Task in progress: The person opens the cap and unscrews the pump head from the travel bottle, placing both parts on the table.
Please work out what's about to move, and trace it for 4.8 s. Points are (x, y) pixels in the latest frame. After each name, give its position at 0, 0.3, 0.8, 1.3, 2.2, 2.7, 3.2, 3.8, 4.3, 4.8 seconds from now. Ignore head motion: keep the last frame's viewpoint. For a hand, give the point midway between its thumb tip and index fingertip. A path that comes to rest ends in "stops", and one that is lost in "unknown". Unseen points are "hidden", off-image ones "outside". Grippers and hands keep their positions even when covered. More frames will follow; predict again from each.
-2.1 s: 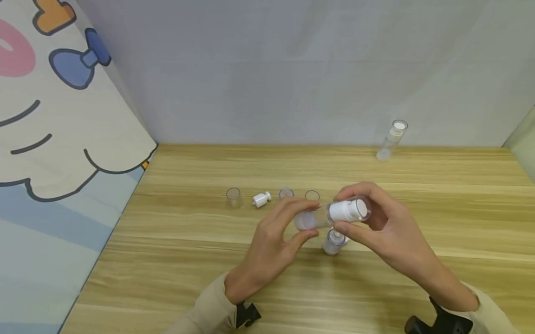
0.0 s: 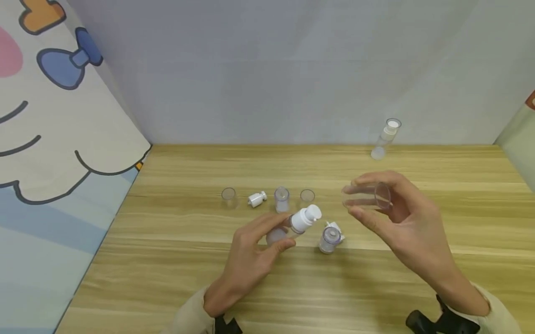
clear travel bottle body: (281, 232) (277, 232) (273, 233) (272, 233) (271, 233) (271, 233) (273, 234) (286, 245) stops
white pump head: (306, 218) (300, 218) (294, 219) (292, 219) (293, 221) (293, 220) (293, 222) (305, 234) (308, 237) (311, 243)
clear plastic cap: (370, 196) (363, 189) (351, 187) (347, 195) (345, 197) stops
left hand: (289, 226) (285, 226) (281, 226) (280, 226) (279, 227) (279, 227) (281, 228) (292, 239) (294, 239) (295, 244)
right hand: (347, 196) (347, 189) (334, 188) (333, 195) (331, 196) (335, 191) (324, 196) (296, 228) (293, 239) (295, 248)

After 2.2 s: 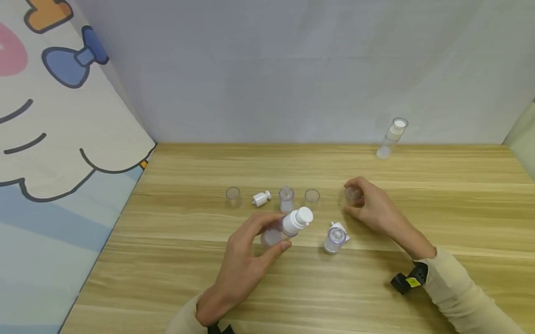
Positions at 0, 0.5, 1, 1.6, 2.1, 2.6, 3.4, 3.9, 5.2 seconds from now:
clear travel bottle body: (275, 233) (275, 233) (278, 234) (291, 246) (292, 248) (293, 249) (293, 269) (291, 260) (289, 261)
white pump head: (298, 221) (298, 220) (298, 222) (310, 235) (314, 238) (316, 244) (311, 267) (321, 253) (321, 254)
left hand: (284, 227) (284, 227) (286, 229) (297, 239) (299, 239) (300, 245) (298, 270) (299, 257) (297, 255)
right hand: (337, 196) (341, 190) (330, 196) (302, 229) (298, 239) (300, 249) (295, 261) (309, 249) (313, 235)

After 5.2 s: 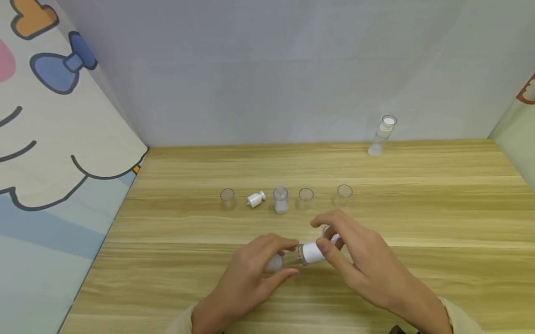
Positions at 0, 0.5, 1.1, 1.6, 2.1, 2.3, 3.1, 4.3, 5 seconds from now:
white pump head: (316, 251) (319, 251) (320, 256) (325, 254) (328, 252) (332, 250) (356, 219) (352, 222) (351, 225)
left hand: (293, 253) (294, 251) (297, 256) (294, 255) (293, 255) (293, 255) (293, 255) (285, 248) (285, 246)
right hand: (308, 233) (305, 241) (306, 259) (310, 256) (312, 253) (316, 250) (339, 217) (336, 219) (334, 223)

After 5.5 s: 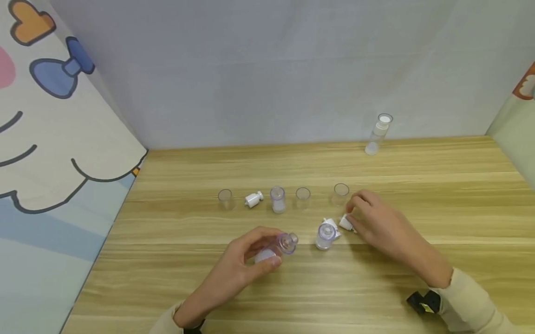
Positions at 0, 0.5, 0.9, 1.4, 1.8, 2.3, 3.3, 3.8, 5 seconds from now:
clear travel bottle body: (277, 250) (273, 247) (272, 247) (268, 247) (265, 241) (258, 230) (252, 226) (252, 223) (246, 223)
clear travel bottle with white pump: (379, 135) (379, 135) (379, 135) (379, 135) (379, 135) (379, 136) (380, 138) (378, 134) (354, 159)
clear plastic cap: (384, 122) (384, 122) (384, 122) (384, 122) (384, 122) (383, 123) (385, 125) (382, 120) (350, 141)
left hand: (280, 242) (276, 240) (274, 241) (271, 243) (266, 237) (258, 225) (251, 221) (249, 219) (236, 211)
right hand: (340, 213) (359, 189) (374, 161) (379, 143) (375, 137) (369, 139) (372, 139) (369, 136) (349, 158)

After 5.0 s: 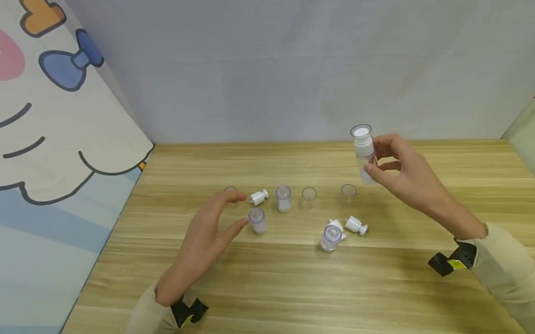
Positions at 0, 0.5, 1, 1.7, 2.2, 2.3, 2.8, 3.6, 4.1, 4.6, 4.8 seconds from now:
clear travel bottle with white pump: (365, 156) (354, 184) (344, 211) (328, 255) (322, 263) (322, 264) (318, 262) (308, 271) (309, 274) (315, 269) (332, 269)
clear plastic cap: (362, 138) (345, 168) (327, 199) (304, 250) (296, 257) (295, 259) (292, 258) (285, 270) (285, 274) (275, 263) (265, 258)
left hand: (244, 207) (250, 204) (268, 210) (298, 242) (302, 251) (301, 253) (296, 254) (287, 263) (285, 270) (278, 264) (266, 255)
right hand: (358, 156) (347, 182) (334, 211) (318, 250) (312, 257) (312, 259) (310, 261) (299, 266) (298, 268) (308, 266) (321, 262)

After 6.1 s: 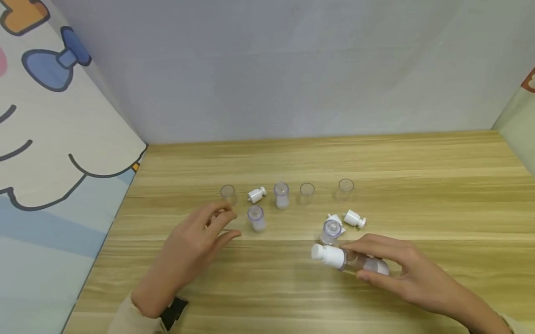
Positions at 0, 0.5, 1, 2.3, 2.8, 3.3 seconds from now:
clear plastic cap: (223, 222) (214, 209) (209, 205) (215, 207) (214, 205) hidden
left hand: (237, 220) (226, 208) (220, 203) (227, 208) stops

